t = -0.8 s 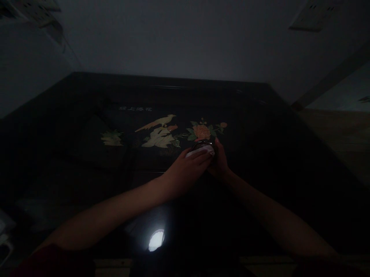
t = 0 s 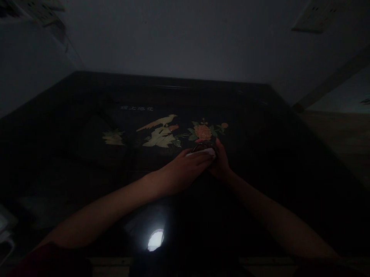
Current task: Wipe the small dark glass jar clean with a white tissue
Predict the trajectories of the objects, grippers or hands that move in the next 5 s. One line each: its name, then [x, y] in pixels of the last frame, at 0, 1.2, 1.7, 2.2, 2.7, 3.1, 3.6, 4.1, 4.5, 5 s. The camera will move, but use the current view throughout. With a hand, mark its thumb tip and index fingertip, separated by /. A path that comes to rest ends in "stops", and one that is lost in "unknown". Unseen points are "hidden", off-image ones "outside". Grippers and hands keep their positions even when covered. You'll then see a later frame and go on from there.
white tissue: [206, 152] [206, 151] [209, 161] [207, 149] [208, 150] [205, 155] [203, 149] [206, 148] [201, 149] [210, 159]
left hand: [198, 169]/[214, 161] [200, 165]/[210, 153] [205, 170]/[214, 163] [207, 168]/[215, 156] [208, 170]/[216, 157] [204, 170]/[211, 162] [199, 165]/[205, 152] [203, 165]/[209, 153] [200, 164]/[204, 155] [204, 170]/[217, 159]

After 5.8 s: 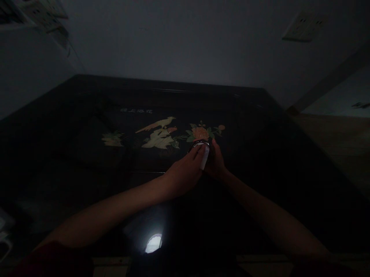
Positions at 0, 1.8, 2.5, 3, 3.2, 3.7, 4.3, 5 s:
small dark glass jar: [205, 150] [204, 151] [202, 151] [206, 149] [203, 150] [221, 136] [216, 137] [204, 158]
white tissue: [205, 155] [201, 151] [203, 158] [200, 148] [193, 137] [204, 153] [205, 184] [205, 184]
left hand: [198, 167]/[209, 148] [193, 165]/[204, 154] [198, 170]/[206, 164] [192, 144]/[200, 141] [184, 132]/[189, 131] [191, 161]/[200, 156] [196, 152]/[198, 140] [201, 147]/[207, 144]
right hand: [210, 138]/[197, 142] [209, 139]/[197, 143] [209, 138]/[197, 144] [214, 137]/[202, 138] [216, 138]/[201, 140] [243, 122]/[219, 124] [239, 122]/[214, 125] [210, 137]/[194, 148]

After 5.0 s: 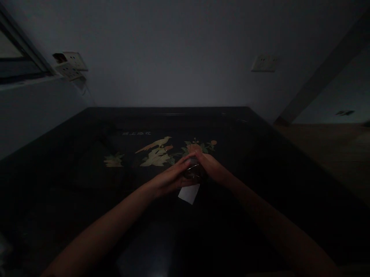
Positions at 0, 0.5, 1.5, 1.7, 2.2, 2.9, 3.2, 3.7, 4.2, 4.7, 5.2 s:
small dark glass jar: [193, 170] [181, 164] [176, 171] [177, 172] [181, 173] [181, 175] [177, 173] [177, 175] [178, 177] [178, 173] [174, 176]
white tissue: [188, 193] [188, 193] [200, 166] [202, 165] [189, 166] [183, 165] [184, 163] [180, 162] [185, 173] [187, 169] [181, 172]
left hand: [190, 161]/[197, 158] [173, 155]/[183, 158] [167, 167]/[177, 162] [169, 167]/[179, 165] [173, 170]/[181, 164] [178, 177]/[187, 172] [176, 174]/[183, 167] [177, 178]/[182, 174] [175, 175]/[185, 173] [176, 174]/[184, 169] [179, 178]/[184, 173]
right hand: [195, 152]/[184, 162] [200, 164]/[196, 159] [207, 169]/[204, 168] [209, 165]/[206, 161] [194, 174]/[189, 162] [196, 179]/[187, 162] [197, 181]/[187, 164] [191, 187]/[183, 168] [185, 192]/[181, 167] [193, 181]/[188, 162] [186, 189]/[179, 172]

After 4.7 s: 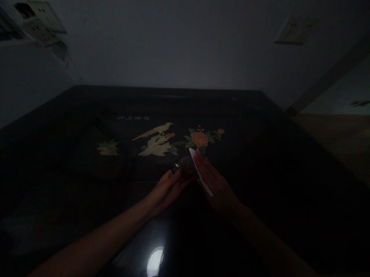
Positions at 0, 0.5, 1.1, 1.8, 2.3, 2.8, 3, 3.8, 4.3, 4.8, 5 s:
small dark glass jar: [183, 168] [179, 172] [184, 168] [186, 169] [187, 171] [180, 171] [180, 172] [178, 173] [175, 172] [178, 175] [184, 171]
white tissue: [199, 169] [191, 172] [209, 168] [211, 169] [212, 170] [192, 170] [193, 169] [191, 174] [188, 173] [190, 174] [198, 169]
left hand: [181, 170]/[189, 163] [185, 175]/[190, 168] [187, 179]/[191, 161] [186, 181]/[193, 167] [188, 182]/[192, 164] [186, 174]/[188, 174] [186, 174]/[191, 171] [191, 179]/[190, 163] [185, 172]/[189, 163] [193, 186]/[188, 162] [189, 181]/[190, 161]
right hand: [201, 178]/[197, 158] [193, 187]/[187, 171] [205, 174]/[202, 153] [209, 171]/[200, 152] [211, 170]/[200, 155] [193, 189]/[189, 170] [195, 184]/[190, 166] [194, 188]/[185, 172] [195, 188]/[183, 173] [193, 188]/[186, 170] [200, 183]/[197, 161]

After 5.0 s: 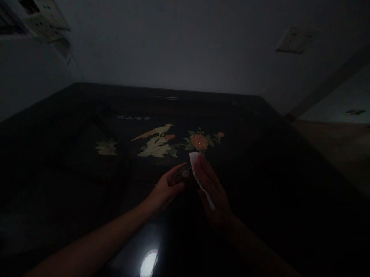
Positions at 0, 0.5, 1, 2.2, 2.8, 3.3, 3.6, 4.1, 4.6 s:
small dark glass jar: [183, 174] [189, 171] [175, 178] [187, 170] [188, 172] [189, 174] [186, 171] [188, 175] [180, 176]
white tissue: [198, 173] [210, 174] [189, 177] [209, 176] [210, 172] [210, 171] [207, 175] [209, 174] [195, 176]
right hand: [199, 187]/[198, 165] [211, 171]/[201, 157] [189, 194]/[181, 175] [206, 181]/[203, 160] [210, 171]/[201, 158] [211, 171]/[201, 158] [206, 180]/[202, 160] [208, 178]/[201, 158] [201, 188]/[191, 169]

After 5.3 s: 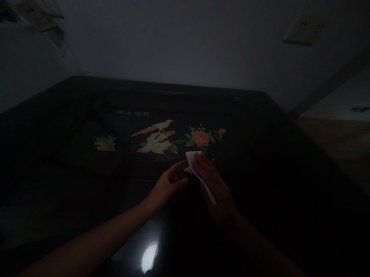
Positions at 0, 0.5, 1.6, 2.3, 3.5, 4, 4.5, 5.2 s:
small dark glass jar: [182, 172] [188, 169] [185, 168] [181, 167] [189, 168] [189, 167] [191, 164] [184, 167]
white tissue: [197, 170] [210, 168] [205, 169] [196, 170] [212, 169] [212, 171] [214, 170] [219, 165]
left hand: [191, 180]/[190, 161] [189, 178]/[189, 160] [188, 176]/[188, 159] [186, 171]/[188, 157] [192, 183]/[188, 158] [190, 179]/[187, 158] [185, 170]/[185, 160] [175, 165]/[189, 161]
right hand: [203, 183]/[193, 162] [209, 168]/[200, 153] [204, 175]/[202, 152] [199, 185]/[195, 164] [211, 165]/[201, 154] [214, 164]/[202, 156] [212, 171]/[205, 155] [220, 172]/[212, 151]

